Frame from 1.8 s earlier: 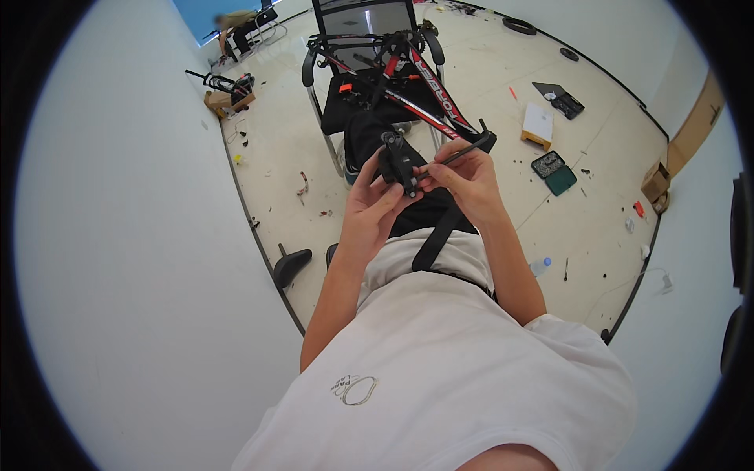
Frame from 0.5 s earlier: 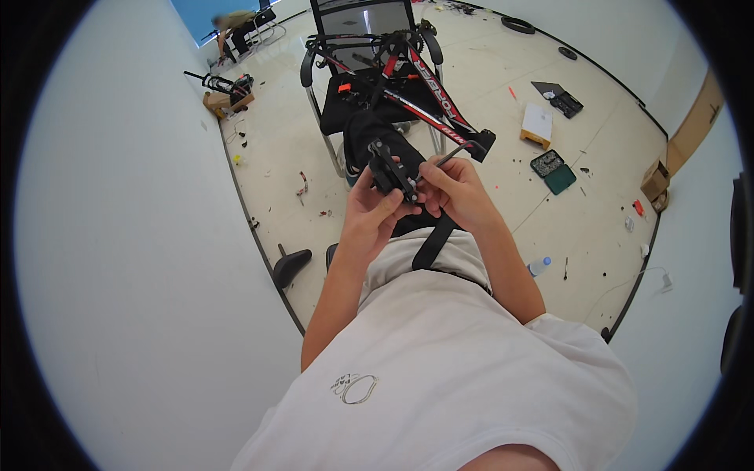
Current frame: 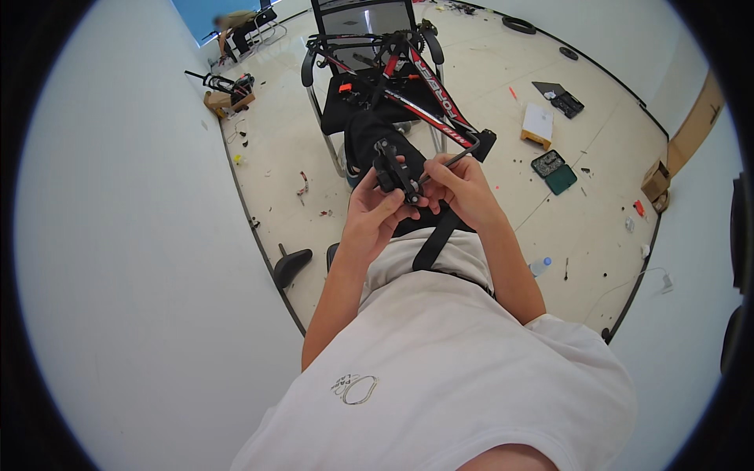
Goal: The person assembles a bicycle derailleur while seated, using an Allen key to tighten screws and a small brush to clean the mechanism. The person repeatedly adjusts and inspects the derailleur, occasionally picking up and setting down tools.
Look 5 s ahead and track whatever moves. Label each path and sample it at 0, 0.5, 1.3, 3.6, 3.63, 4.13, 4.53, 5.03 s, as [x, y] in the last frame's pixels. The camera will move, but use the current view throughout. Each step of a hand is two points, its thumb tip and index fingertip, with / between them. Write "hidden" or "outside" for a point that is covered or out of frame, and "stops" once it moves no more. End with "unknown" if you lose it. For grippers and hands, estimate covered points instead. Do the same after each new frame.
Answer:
long L-shaped Allen key: [455, 159] [457, 163] [455, 167] [459, 173] [459, 173] [441, 160] [437, 155] [442, 161]
right hand: [431, 168]/[425, 178] [430, 166]/[425, 179] [431, 177]/[424, 178] [423, 180]/[425, 187] [423, 179]/[425, 187] [421, 162]/[411, 172] [415, 163]/[413, 177] [418, 168]/[411, 175]

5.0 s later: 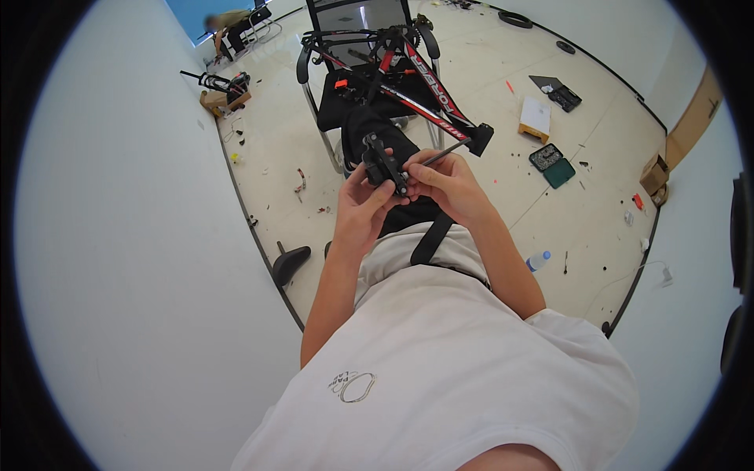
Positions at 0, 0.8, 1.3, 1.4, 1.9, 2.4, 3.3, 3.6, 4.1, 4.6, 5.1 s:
black bicycle derailleur: [384, 165] [383, 165] [384, 166] [384, 165] [382, 166] [364, 166] [375, 171] [377, 173] [375, 169] [373, 176] [393, 177]
long L-shaped Allen key: [439, 155] [445, 156] [442, 157] [445, 155] [447, 155] [445, 186] [451, 190] [457, 187] [449, 193] [408, 183] [414, 161]
left hand: [390, 183]/[389, 151] [390, 184]/[389, 151] [391, 183]/[390, 151] [389, 182]/[390, 152] [388, 182]/[389, 152] [377, 180]/[367, 148] [392, 186]/[380, 153] [392, 189]/[381, 157] [389, 188]/[380, 153] [379, 189]/[375, 159] [403, 192]/[400, 162]
right hand: [415, 163]/[409, 170] [421, 160]/[413, 167] [420, 169]/[415, 171] [420, 172]/[414, 169] [428, 153]/[417, 165] [421, 162]/[436, 186] [426, 155]/[448, 181] [428, 155]/[452, 177] [427, 158]/[450, 187] [412, 190]/[416, 208] [427, 167]/[410, 161]

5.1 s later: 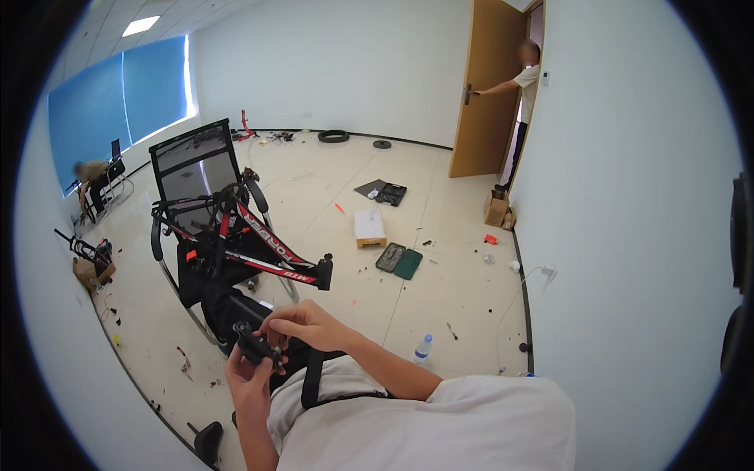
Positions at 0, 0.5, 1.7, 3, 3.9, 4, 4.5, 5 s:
black bicycle derailleur: [256, 346] [264, 342] [257, 343] [241, 341] [243, 343] [253, 347] [239, 338] [252, 347]
long L-shaped Allen key: [266, 329] [270, 311] [281, 331] [286, 328] [291, 322] [300, 320] [300, 332] [279, 343]
left hand: [268, 356]/[256, 332] [277, 358]/[265, 330] [272, 357]/[258, 330] [256, 354]/[240, 330] [259, 356]/[244, 331] [269, 364]/[255, 333] [258, 354]/[241, 326] [264, 363]/[253, 334]
right hand: [278, 330]/[263, 329] [279, 325]/[270, 320] [291, 310]/[283, 333] [297, 341]/[282, 363] [304, 342]/[289, 360] [304, 335]/[289, 350] [298, 352]/[296, 379] [287, 332]/[279, 351]

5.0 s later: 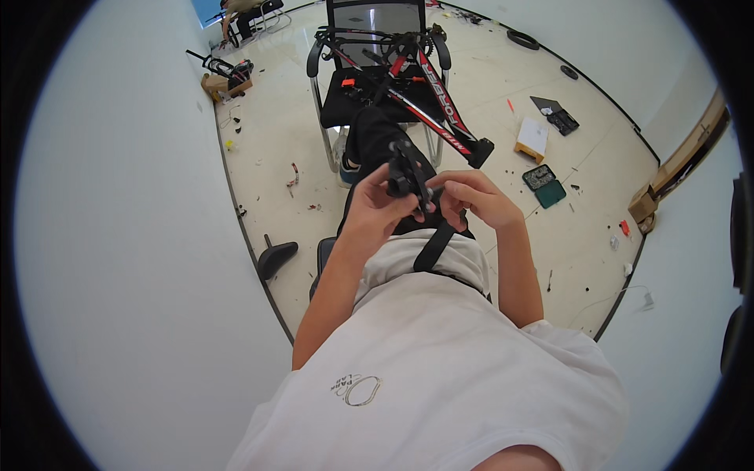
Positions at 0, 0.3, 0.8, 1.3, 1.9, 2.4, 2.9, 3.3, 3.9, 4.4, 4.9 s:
black bicycle derailleur: [406, 175] [395, 163] [392, 175] [398, 163] [392, 161] [391, 175] [390, 185] [392, 191] [340, 171] [336, 190] [391, 212]
long L-shaped Allen key: [436, 186] [467, 182] [434, 200] [470, 169] [422, 176] [445, 214] [408, 246] [396, 229] [402, 196] [368, 193] [417, 200]
left hand: [413, 198]/[415, 164] [406, 186]/[403, 155] [402, 187]/[399, 160] [407, 181]/[404, 156] [389, 176]/[400, 154] [396, 173]/[401, 163] [402, 176]/[403, 182] [397, 178]/[398, 182] [355, 154]/[349, 162] [321, 149]/[330, 173] [407, 174]/[395, 196]
right hand: [452, 179]/[428, 195] [489, 172]/[445, 206] [441, 188]/[415, 166] [474, 199]/[446, 197] [430, 178]/[424, 170] [430, 180]/[418, 175] [418, 221]/[408, 207] [397, 217]/[407, 202] [425, 210]/[383, 170] [388, 203]/[382, 198] [428, 167]/[423, 170]

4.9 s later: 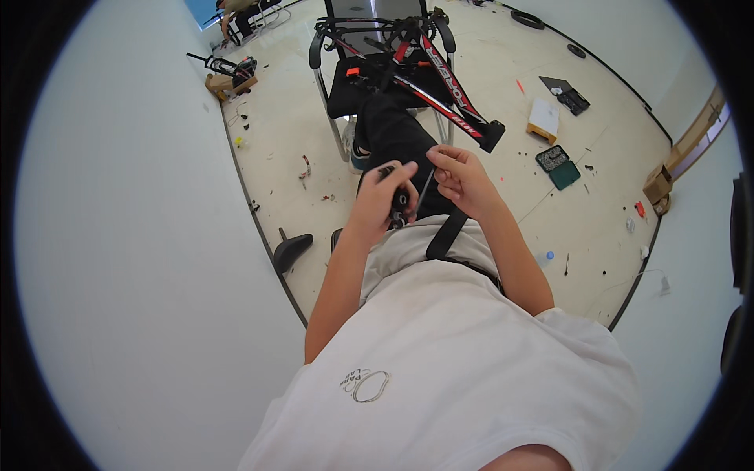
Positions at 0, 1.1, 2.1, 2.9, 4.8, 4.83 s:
black bicycle derailleur: [398, 201] [395, 195] [343, 178] [384, 201] [348, 178] [350, 180]
long L-shaped Allen key: [425, 188] [408, 168] [362, 212] hidden [395, 178] [395, 173]
left hand: [412, 163]/[402, 185] [391, 152]/[393, 176] [333, 147]/[340, 166] [379, 163]/[381, 180] [340, 149]/[343, 166] [343, 149]/[345, 166]
right hand: [434, 154]/[430, 157] [401, 129]/[399, 132] [394, 255]/[387, 252] [309, 189]/[307, 181] [422, 195]/[417, 190] [423, 187]/[418, 181]

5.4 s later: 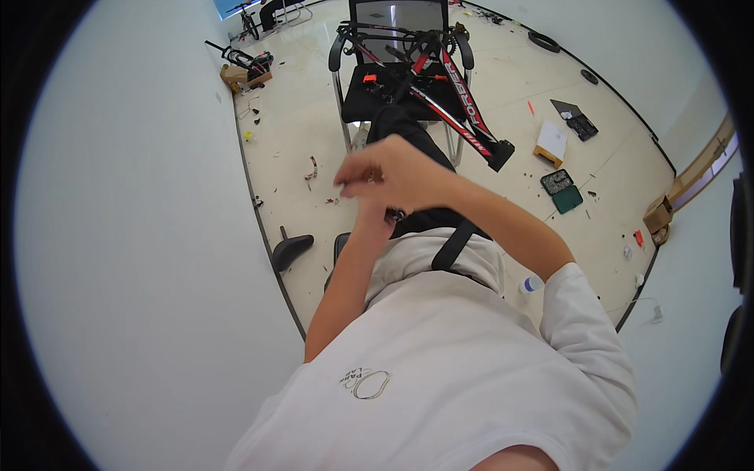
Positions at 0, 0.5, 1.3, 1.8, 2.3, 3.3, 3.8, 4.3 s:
black bicycle derailleur: [394, 213] [367, 184] [413, 201] [364, 182] [402, 197] [407, 208] [379, 185] [397, 195]
long L-shaped Allen key: [413, 187] [413, 189] [416, 172] [373, 194] [412, 160] [407, 190] [404, 208] [428, 193]
left hand: [381, 172]/[390, 176] [362, 151]/[363, 170] [409, 168]/[414, 185] [356, 156]/[363, 168] [396, 162]/[399, 179] [398, 161]/[410, 174] [371, 156]/[375, 172] [392, 163]/[395, 179]
right hand: [356, 192]/[347, 182] [440, 178]/[435, 174] [401, 143]/[398, 141] [395, 219]/[388, 215] [418, 142]/[403, 138] [395, 170]/[371, 170] [421, 242]/[419, 233] [440, 197]/[446, 207]

